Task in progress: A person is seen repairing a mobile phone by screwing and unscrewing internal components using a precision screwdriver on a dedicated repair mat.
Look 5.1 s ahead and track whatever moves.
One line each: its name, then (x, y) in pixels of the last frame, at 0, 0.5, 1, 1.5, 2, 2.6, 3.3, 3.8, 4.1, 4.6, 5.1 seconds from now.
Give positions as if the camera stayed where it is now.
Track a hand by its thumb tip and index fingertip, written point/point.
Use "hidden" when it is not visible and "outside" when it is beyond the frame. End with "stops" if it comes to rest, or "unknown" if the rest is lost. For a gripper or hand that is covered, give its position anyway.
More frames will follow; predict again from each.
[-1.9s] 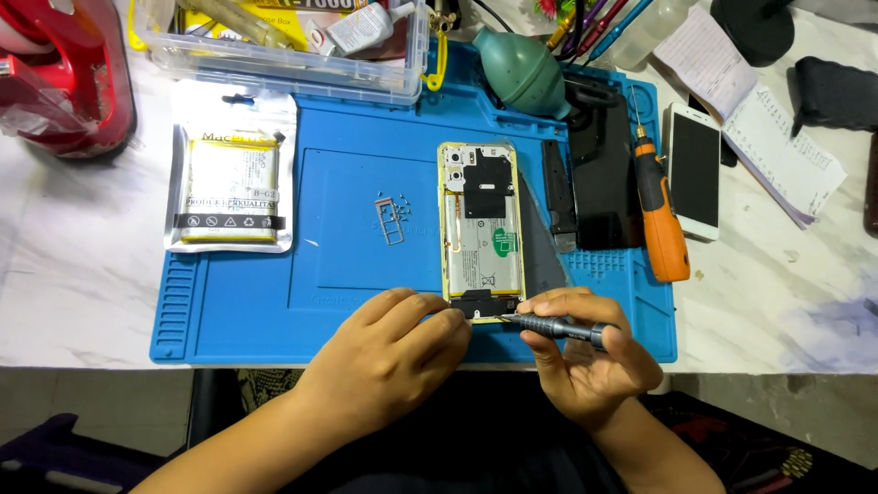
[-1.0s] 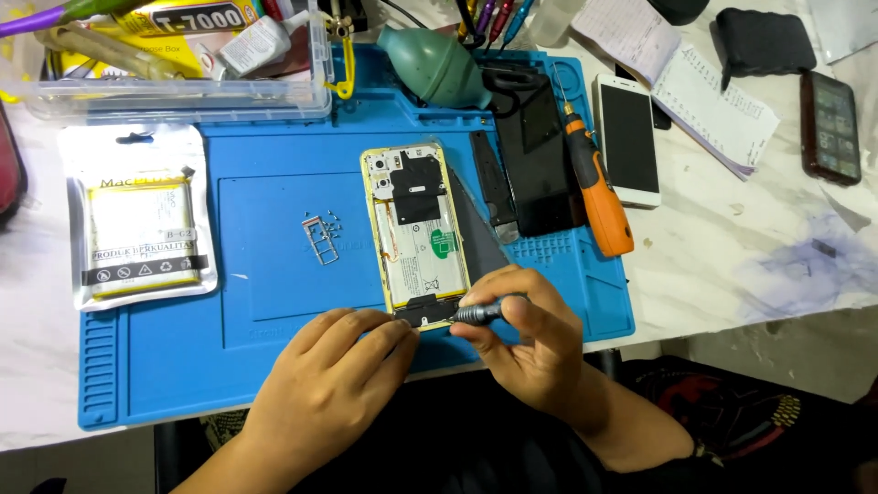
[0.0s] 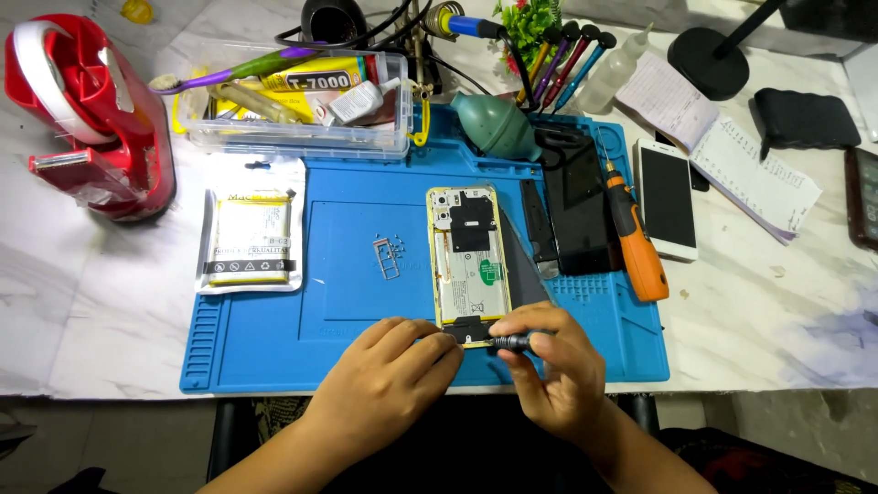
gray metal precision screwdriver: (516, 342) (515, 345) (519, 337) (522, 335) (521, 331) (513, 330) (497, 341) (487, 323) (484, 318) (468, 323) (485, 338)
left hand: (445, 362)/(459, 346) (443, 367)/(457, 348) (446, 365)/(459, 346) (449, 359)/(457, 341) (450, 362)/(458, 343) (450, 357)/(459, 338) (492, 355)/(500, 329) (505, 345)/(497, 330) (503, 343)/(516, 316) (496, 338)/(505, 337) (475, 355)/(481, 335)
right hand: (499, 354)/(527, 336) (487, 371)/(538, 345) (520, 354)/(541, 325) (500, 348)/(545, 327) (505, 354)/(552, 323) (501, 346)/(536, 316) (509, 377)/(535, 350) (591, 472)/(599, 410) outside/(585, 444) outside/(758, 464) (529, 416)/(529, 343)

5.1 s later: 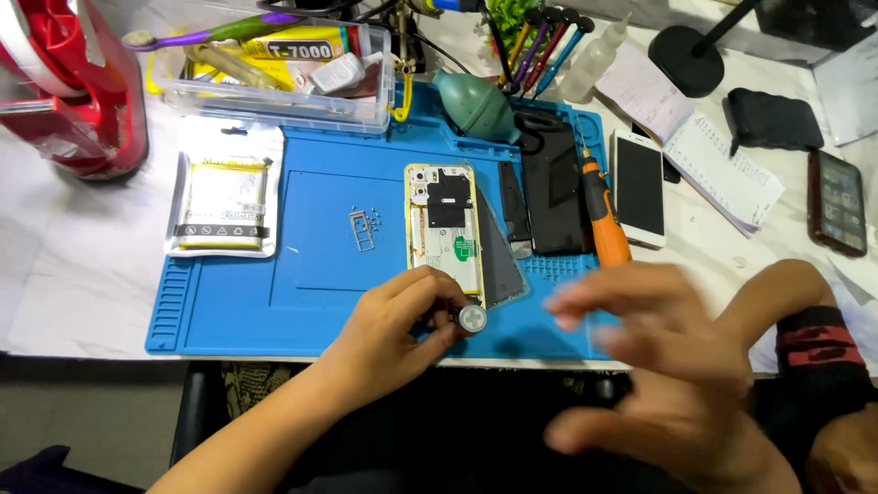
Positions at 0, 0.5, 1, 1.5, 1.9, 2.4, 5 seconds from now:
gray metal precision screwdriver: (464, 316) (467, 297) (470, 292) (512, 277) (523, 286) (528, 286) (490, 322)
left hand: (454, 333)/(460, 312) (471, 324)/(452, 294) (433, 306)/(450, 291) (463, 331)/(461, 296) (464, 315)/(453, 315) (462, 319)/(450, 315) (498, 342)/(502, 329)
right hand: (504, 389)/(505, 317) (486, 304)/(483, 274) (462, 314)/(484, 268) (488, 299)/(550, 240) (496, 302)/(557, 272) (506, 300)/(565, 261) unknown

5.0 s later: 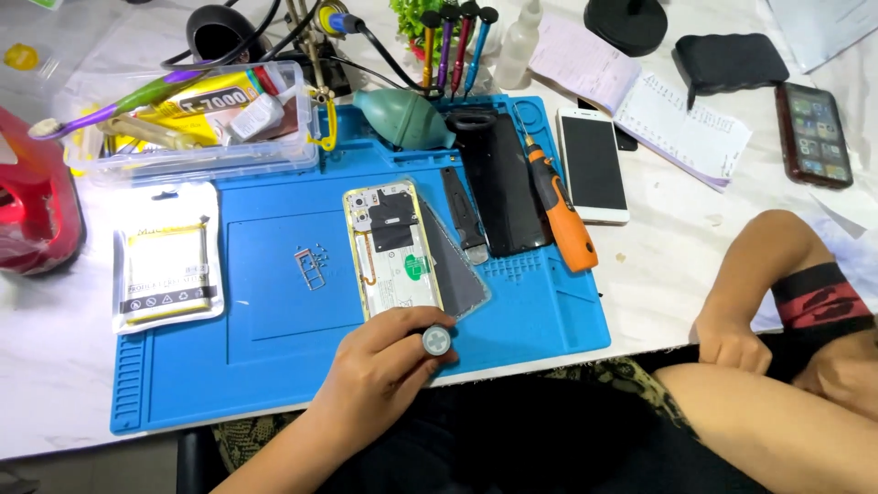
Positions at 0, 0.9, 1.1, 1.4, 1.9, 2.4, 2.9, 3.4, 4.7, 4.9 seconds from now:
gray metal precision screwdriver: (435, 342) (445, 317) (451, 316) (453, 309) (450, 305) (451, 320) (450, 306) (443, 311) stops
left hand: (446, 360)/(447, 347) (409, 343)/(400, 341) (324, 297)/(322, 290) (298, 286)/(304, 262) (289, 288)/(305, 254) (415, 346)/(404, 303) (410, 343)/(404, 312) (412, 335)/(403, 312) (418, 339)/(415, 314) (417, 344)/(417, 315)

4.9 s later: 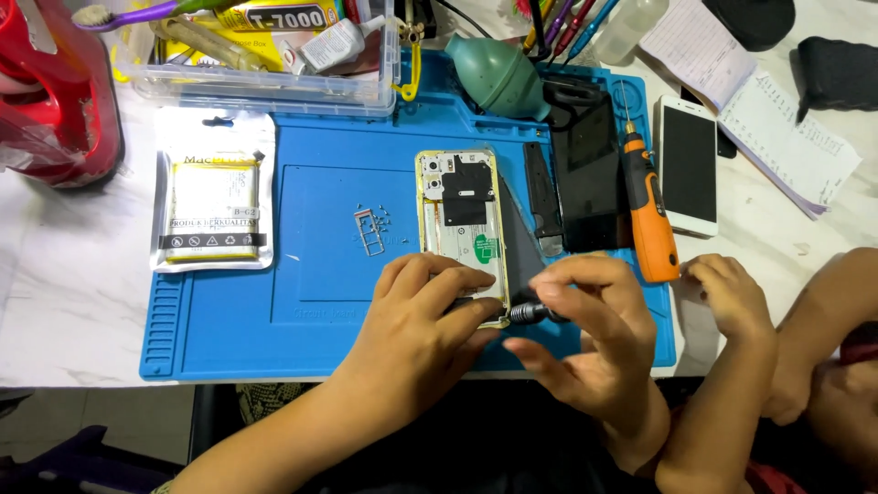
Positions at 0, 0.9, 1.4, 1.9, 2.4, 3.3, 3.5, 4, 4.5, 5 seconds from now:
gray metal precision screwdriver: (532, 313) (536, 302) (541, 294) (541, 292) (536, 307) (861, 228) outside (475, 178) (443, 272) (566, 100)
left hand: (487, 336)/(496, 306) (489, 337)/(498, 305) (490, 338)/(499, 302) (494, 337)/(498, 308) (500, 332)/(500, 314) (373, 196)/(405, 198) (400, 172)/(426, 173) (411, 190)/(418, 154) (408, 216)/(422, 183) (409, 322)/(428, 307)
right hand: (514, 329)/(545, 283) (528, 321)/(555, 274) (532, 313)/(562, 258) (522, 305)/(557, 263) (521, 319)/(572, 279) unknown

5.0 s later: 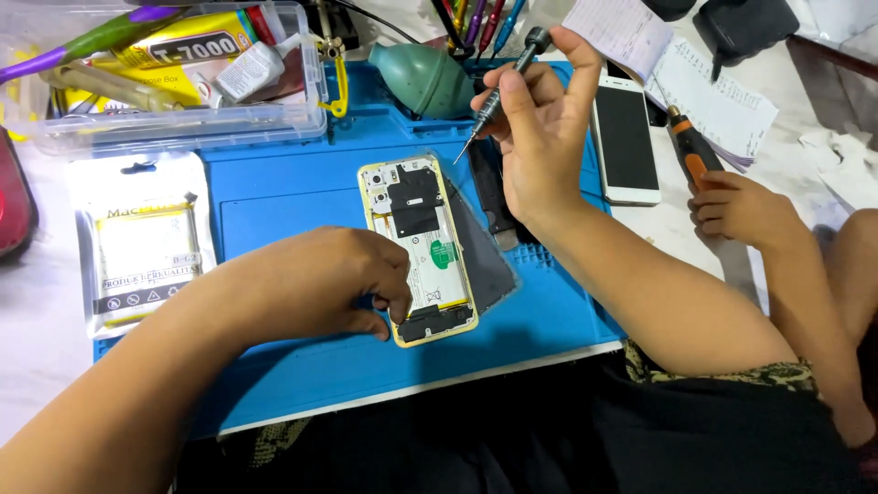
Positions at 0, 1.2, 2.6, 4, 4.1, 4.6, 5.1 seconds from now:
gray metal precision screwdriver: (497, 96) (468, 120) (390, 323) (384, 346) (387, 330) (364, 331) (361, 332)
left hand: (376, 343)/(393, 324) (378, 326)/(386, 334) (332, 186)/(303, 206) (344, 201)/(307, 216) stops
right hand: (505, 85)/(554, 31) (470, 109)/(512, 51) (386, 348)/(393, 318) (391, 396)/(378, 362) (385, 357)/(384, 338) (380, 348)/(354, 334) (370, 353)/(350, 344)

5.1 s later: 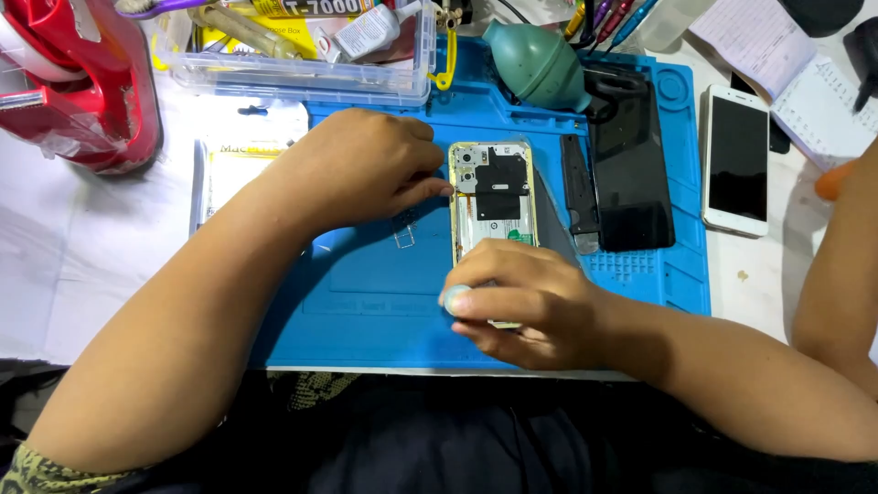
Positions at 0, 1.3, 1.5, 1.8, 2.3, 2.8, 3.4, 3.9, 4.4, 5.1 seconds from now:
gray metal precision screwdriver: (456, 302) (468, 305) (462, 302) (453, 295) (465, 275) (648, 126) (619, 121) (614, 124) (610, 126) (592, 135)
left hand: (440, 179)/(408, 186) (438, 180)/(412, 185) (438, 181)/(412, 186) (438, 183)/(412, 186) (439, 217)/(418, 212) (455, 327)/(466, 321) (466, 324)/(471, 318) (467, 323)/(469, 323) (472, 327)/(478, 315) (466, 305)/(467, 297)
right hand: (459, 324)/(446, 311) (473, 329)/(458, 292) (461, 322)/(446, 291) (451, 317)/(432, 277) (460, 297)/(445, 250) (626, 138)/(755, 55) (594, 130)/(697, 52) (589, 136)/(686, 60) (584, 137)/(676, 60) (567, 150)/(649, 64)

